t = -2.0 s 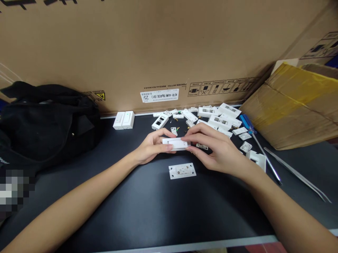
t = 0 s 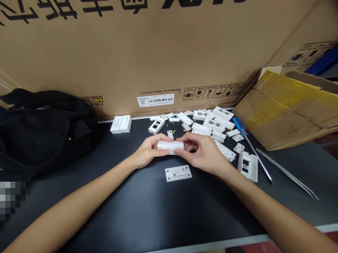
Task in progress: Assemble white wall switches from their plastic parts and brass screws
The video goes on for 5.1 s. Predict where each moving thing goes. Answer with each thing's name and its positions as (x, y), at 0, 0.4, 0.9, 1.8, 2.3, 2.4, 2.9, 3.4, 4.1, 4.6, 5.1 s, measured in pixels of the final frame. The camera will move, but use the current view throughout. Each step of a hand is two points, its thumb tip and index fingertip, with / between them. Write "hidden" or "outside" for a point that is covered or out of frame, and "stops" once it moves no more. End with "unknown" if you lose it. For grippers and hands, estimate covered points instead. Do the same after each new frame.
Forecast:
white switch housing: (171, 149) (166, 144) (156, 139) (166, 141) (169, 142) (168, 142) (169, 143) (169, 144) (168, 145) (167, 143) (166, 142)
white rocker cover: (171, 145) (166, 141) (155, 137) (166, 138) (168, 138) (167, 139) (167, 141) (168, 142) (167, 142) (166, 140) (164, 139)
left hand: (171, 152)/(171, 143) (166, 145)/(165, 137) (159, 130)/(158, 131) (166, 143)/(170, 129) (168, 145)/(174, 131) (168, 145)/(174, 131) (171, 151)/(174, 130) (174, 154)/(175, 133) (174, 151)/(174, 134) (173, 149)/(172, 132) (170, 147)/(170, 131)
right hand: (174, 151)/(176, 145) (181, 135)/(179, 136) (181, 131)/(173, 132) (172, 137)/(170, 131) (178, 136)/(178, 135) (177, 140)/(176, 139) (180, 139)/(178, 141) (181, 144)/(180, 143) (180, 141)/(178, 144) (179, 141)/(177, 143) (179, 143)/(173, 143)

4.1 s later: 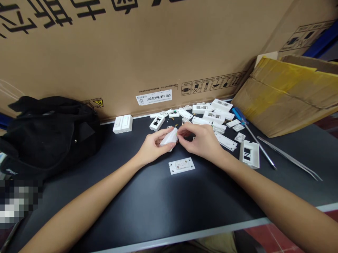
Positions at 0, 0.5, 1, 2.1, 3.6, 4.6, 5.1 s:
white switch housing: (170, 139) (168, 137) (167, 137) (161, 145) (189, 166) (183, 168) (181, 162)
white rocker cover: (168, 137) (167, 135) (165, 134) (160, 143) (190, 163) (185, 166) (181, 158)
white back plate with corner holes: (182, 166) (182, 166) (182, 166) (182, 166) (184, 170) (183, 174) (181, 165)
left hand: (176, 145)/(174, 129) (174, 143)/(173, 127) (172, 141)/(171, 126) (170, 144)/(164, 137) (175, 180)/(173, 155) (172, 181)/(172, 155) (171, 168)/(171, 154)
right hand: (181, 135)/(179, 137) (180, 134)/(178, 136) (180, 137)/(174, 137) (177, 147)/(164, 140) (197, 170)/(195, 165) (189, 175)/(188, 168) (186, 173)/(194, 163)

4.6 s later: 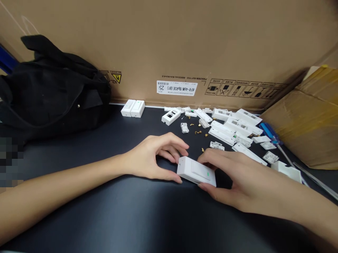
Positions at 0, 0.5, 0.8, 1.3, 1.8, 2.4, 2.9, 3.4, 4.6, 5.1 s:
white switch housing: (196, 173) (195, 165) (196, 160) (198, 159) (197, 159) (187, 170) (147, 118) (147, 111) stops
white rocker cover: (199, 171) (195, 159) (196, 154) (196, 151) (195, 150) (185, 161) hidden hidden hidden hidden
white back plate with corner holes: (194, 181) (192, 170) hidden hidden hidden hidden hidden hidden hidden hidden
left hand: (180, 185)/(187, 151) (182, 168)/(184, 151) (182, 161)/(181, 151) (181, 160)/(179, 153) (180, 159)/(178, 152) (167, 155)/(187, 154) (146, 117)/(150, 113) (146, 117)/(145, 105) (150, 119)/(152, 108) (173, 132)/(176, 122)
right hand: (203, 184)/(203, 174) (197, 181)/(210, 172) (196, 171)/(212, 170) (201, 164)/(223, 170) (196, 162)/(219, 169) (186, 181)/(200, 165) (229, 139)/(239, 150) (240, 133)/(248, 145) (226, 141)/(221, 138) (232, 138)/(223, 135)

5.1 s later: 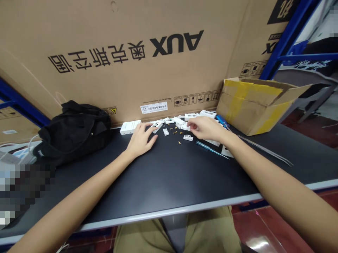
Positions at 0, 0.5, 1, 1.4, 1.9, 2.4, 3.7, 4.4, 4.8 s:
white back plate with corner holes: (189, 127) (168, 155) (168, 155) (169, 155) (177, 146) (177, 142) (174, 157) stops
left hand: (156, 135)/(157, 129) (161, 139)/(162, 140) (159, 139)/(160, 140) (159, 138)/(159, 140) (158, 139)/(159, 140) (158, 139)/(159, 140) (169, 134)/(170, 134) (165, 135)/(170, 134) (165, 133)/(168, 132)
right hand: (193, 130)/(188, 129) (175, 153)/(170, 155) (178, 152)/(175, 155) (180, 152)/(178, 153) (181, 153)/(182, 155) (183, 148)/(187, 149) (194, 142)/(197, 140) (191, 138)/(192, 137) (191, 142)/(183, 141)

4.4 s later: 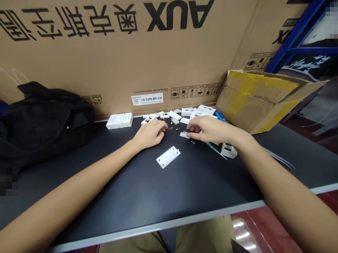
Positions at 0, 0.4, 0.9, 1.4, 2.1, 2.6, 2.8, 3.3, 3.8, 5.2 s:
small white terminal block: (185, 135) (182, 140) (181, 141) (178, 142) stops
white switch housing: (148, 120) (148, 120) (148, 120) (149, 118) (151, 115) (146, 115) (147, 112) (145, 107) (142, 112) (143, 112)
left hand: (160, 132)/(165, 130) (159, 129)/(163, 128) (160, 129)/(163, 128) (157, 125)/(158, 119) (151, 115)/(149, 116) (138, 108)/(144, 112) (138, 105)/(144, 107) (127, 101)/(145, 104) (123, 101)/(142, 110) (143, 116)/(139, 110)
right hand: (188, 136)/(189, 134) (188, 141)/(180, 139) (188, 141)/(180, 141) (182, 144)/(181, 145) (183, 144)/(183, 144) (183, 144)/(183, 145) (183, 144)/(183, 145) (182, 144)/(182, 144) stops

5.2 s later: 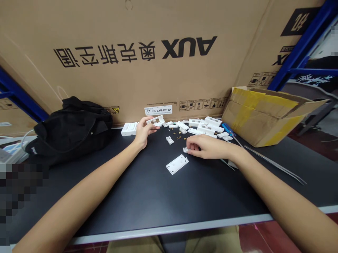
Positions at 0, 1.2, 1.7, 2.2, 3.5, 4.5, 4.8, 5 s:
white switch housing: (155, 122) (161, 131) stops
small white terminal block: (170, 140) (170, 140) (170, 140) (170, 140) (171, 141) (175, 146) stops
left hand: (155, 125)/(151, 119) (154, 129)/(153, 130) (168, 137)/(167, 142) (164, 147)/(162, 147) (171, 144)/(171, 138) (175, 147)/(171, 146) stops
right hand: (189, 153)/(191, 152) (191, 154)/(190, 152) (192, 155)/(191, 152) (196, 151)/(195, 148) (192, 150)/(190, 145) (199, 138)/(198, 136) (200, 137)/(199, 140) (199, 138)/(198, 137)

